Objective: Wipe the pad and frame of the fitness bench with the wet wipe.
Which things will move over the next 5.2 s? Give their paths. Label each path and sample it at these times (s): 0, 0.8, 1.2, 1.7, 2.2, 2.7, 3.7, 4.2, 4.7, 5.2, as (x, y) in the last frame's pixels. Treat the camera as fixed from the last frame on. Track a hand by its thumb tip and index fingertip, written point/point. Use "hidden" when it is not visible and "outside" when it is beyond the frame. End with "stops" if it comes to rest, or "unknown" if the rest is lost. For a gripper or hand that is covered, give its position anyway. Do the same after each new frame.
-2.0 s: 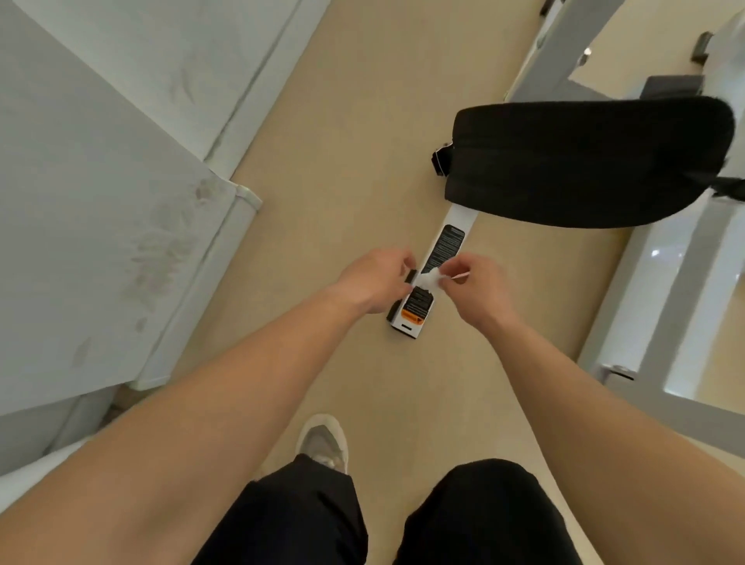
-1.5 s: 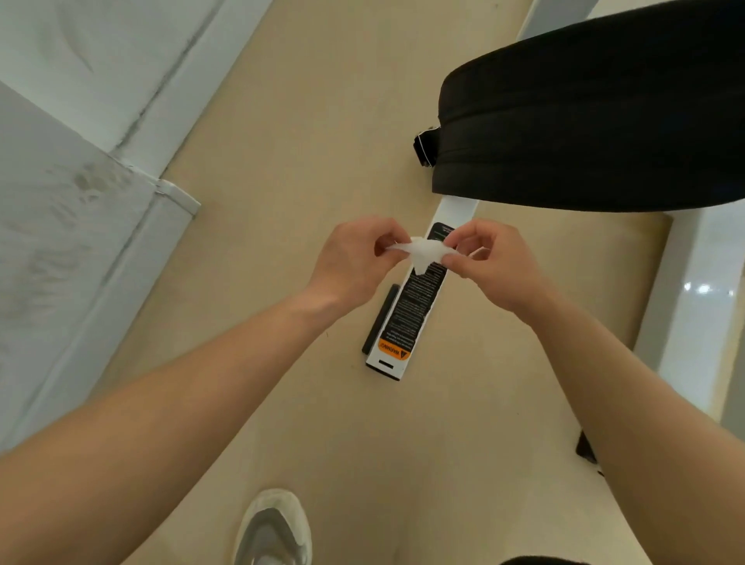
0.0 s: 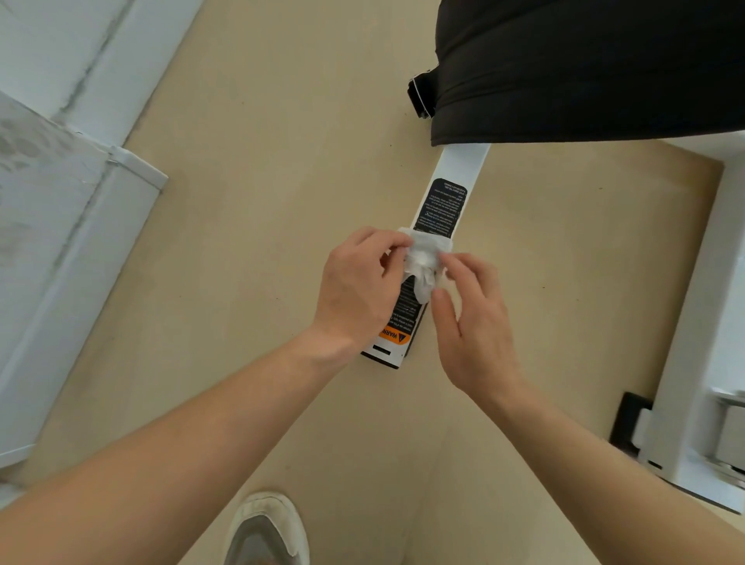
white wet wipe: (424, 259) (442, 215) (418, 269) (405, 295) (413, 274) (454, 182) (422, 117) (392, 76) outside hidden
black padded belt: (600, 66) (600, 66) (600, 66) (600, 66) (600, 66) (600, 66) (600, 66) (697, 13) (620, 80) outside
left hand: (399, 245)/(407, 241) (426, 193)/(421, 226) (404, 254)/(409, 260) (393, 280)/(398, 281) (397, 263)/(401, 274) (439, 168)/(434, 200) (416, 93)/(421, 100) (386, 82)/(396, 39) outside unknown
right hand: (441, 284)/(441, 255) (466, 198)/(445, 223) (435, 260)/(421, 270) (421, 294)/(410, 293) (425, 277)/(415, 288) (467, 181)/(452, 210) (428, 110)/(413, 92) (482, 3)/outside outside unknown

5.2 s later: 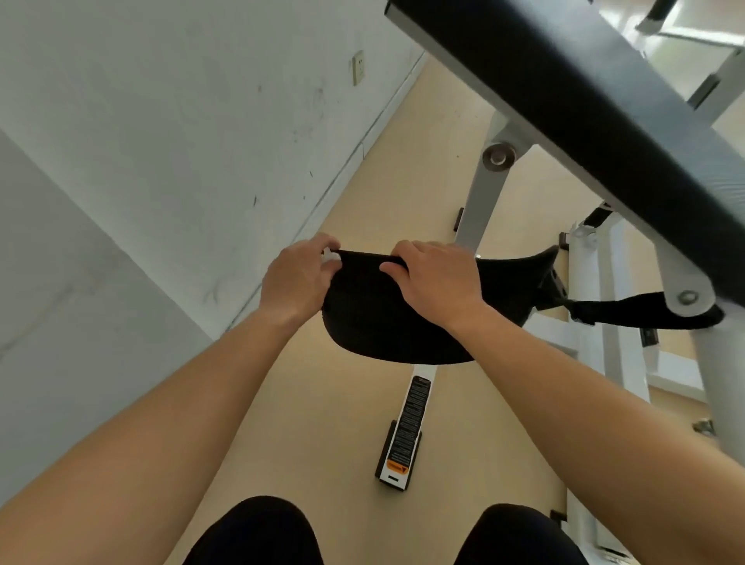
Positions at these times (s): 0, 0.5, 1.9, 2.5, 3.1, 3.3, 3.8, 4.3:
white wet wipe: (329, 255) (352, 170) outside outside (628, 90) (586, 113) (463, 295) (423, 361)
black padded belt: (431, 309) (455, 263) (664, 11) (714, 74) (689, 172) (731, 168) (714, 194) (714, 194)
left hand: (337, 254)/(340, 241) (362, 173)/(365, 163) outside outside (637, 78)/(643, 42) (606, 102)/(596, 90) (449, 300)/(449, 290) (403, 361)/(413, 361)
right hand: (383, 259)/(396, 255) (433, 174)/(446, 179) outside outside (690, 39)/outside (649, 63)/(659, 20) (483, 306)/(473, 276) (439, 364)/(436, 361)

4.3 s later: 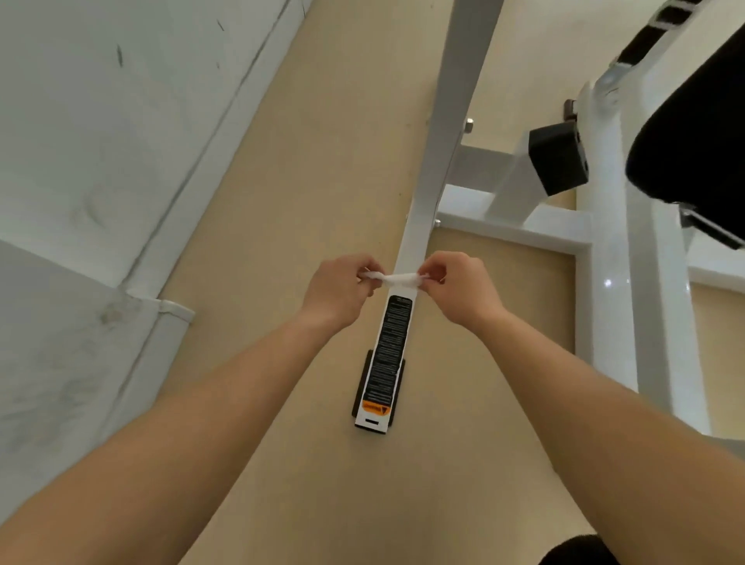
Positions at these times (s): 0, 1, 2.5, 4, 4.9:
white wet wipe: (398, 278) (399, 290) (416, 229) (399, 293) (402, 295)
left hand: (372, 282)/(385, 281) (387, 280)/(381, 281) (406, 222)/(403, 242) (392, 286)/(391, 308) (392, 292)/(388, 306)
right hand: (421, 281)/(417, 277) (416, 290)/(417, 265) (428, 226)/(424, 242) (410, 291)/(404, 309) (413, 295)/(407, 309)

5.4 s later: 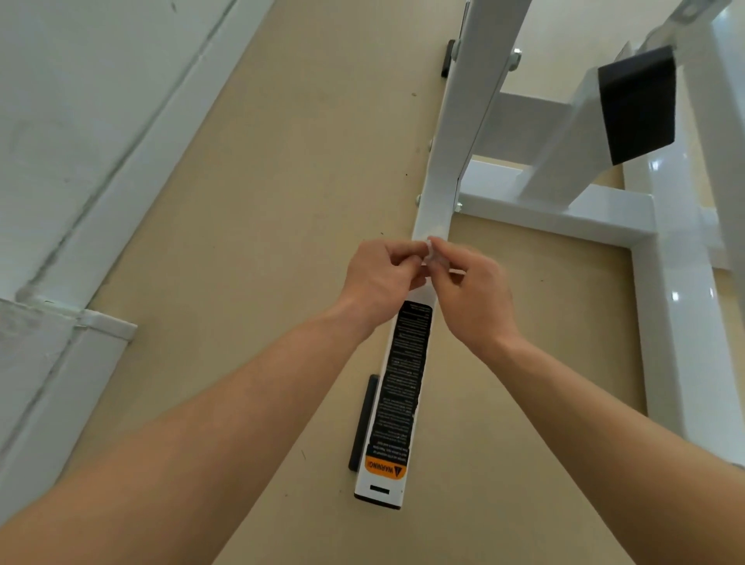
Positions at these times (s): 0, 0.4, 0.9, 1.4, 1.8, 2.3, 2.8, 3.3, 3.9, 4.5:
white wet wipe: (428, 254) (420, 232) (420, 201) (426, 209) (422, 186) (426, 169) (450, 207) (460, 195) (449, 249) (425, 314)
left hand: (414, 260)/(433, 251) (370, 240)/(389, 232) (363, 247)/(381, 243) (426, 223)/(425, 221) (423, 191)/(424, 203) (425, 182)/(432, 193) (420, 214)/(436, 189) (390, 212)/(375, 183) (401, 232)/(395, 205) (339, 307)/(346, 275)
right hand: (434, 257)/(424, 236) (424, 267)/(429, 228) (419, 240)/(433, 195) (443, 241)/(426, 208) (438, 242)/(446, 254) (438, 239)/(447, 250) (463, 210)/(460, 197) (459, 205)/(459, 190) (455, 257)/(440, 249) (458, 321)/(434, 328)

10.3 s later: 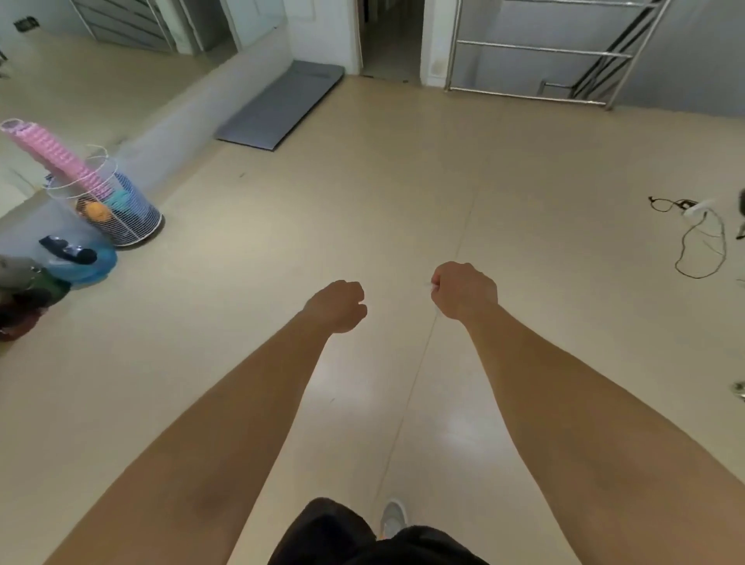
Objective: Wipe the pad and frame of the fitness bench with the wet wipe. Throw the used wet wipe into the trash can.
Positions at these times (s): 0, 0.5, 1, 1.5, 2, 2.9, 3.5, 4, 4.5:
white wet wipe: (432, 285) (497, 196) (607, 163) outside outside outside outside outside hidden
left hand: (361, 303)/(359, 293) (430, 191)/(429, 190) (548, 144)/(548, 146) (691, 125)/(687, 129) outside outside outside outside outside
right hand: (439, 282)/(437, 288) (507, 195)/(500, 199) (621, 159)/(611, 163) outside outside outside outside outside outside

